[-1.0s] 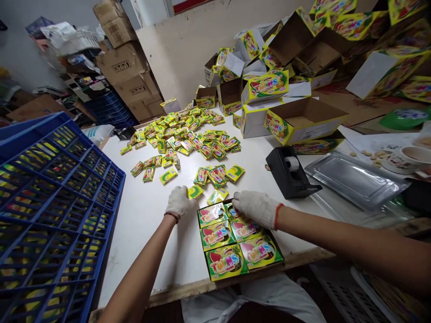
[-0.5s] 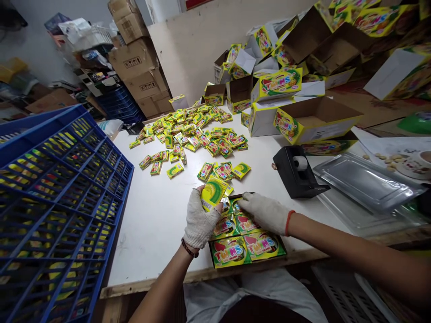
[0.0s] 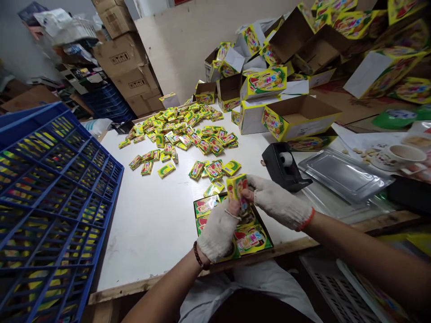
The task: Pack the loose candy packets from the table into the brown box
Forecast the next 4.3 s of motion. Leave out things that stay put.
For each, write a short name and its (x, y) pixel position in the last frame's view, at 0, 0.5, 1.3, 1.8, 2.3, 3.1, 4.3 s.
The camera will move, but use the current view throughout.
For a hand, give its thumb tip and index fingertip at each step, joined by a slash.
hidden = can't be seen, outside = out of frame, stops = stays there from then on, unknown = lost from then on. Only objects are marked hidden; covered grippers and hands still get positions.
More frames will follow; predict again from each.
yellow-green candy packet: (237, 191) (238, 217) hidden hidden hidden hidden hidden
small bunch of colorful candy packets: (197, 170) (199, 168) (227, 193) (228, 201) (226, 201) (230, 199) (234, 199)
left hand: (237, 198)/(247, 206) (201, 171)/(196, 168) (228, 203)/(217, 184) (231, 212)/(219, 194) (231, 212)/(218, 193) unknown
right hand: (237, 188)/(230, 184) (246, 232)/(243, 234) (237, 232)/(239, 230) (233, 224)/(231, 220) (237, 222)/(238, 224) (240, 205)/(230, 192) (238, 188)/(233, 175)

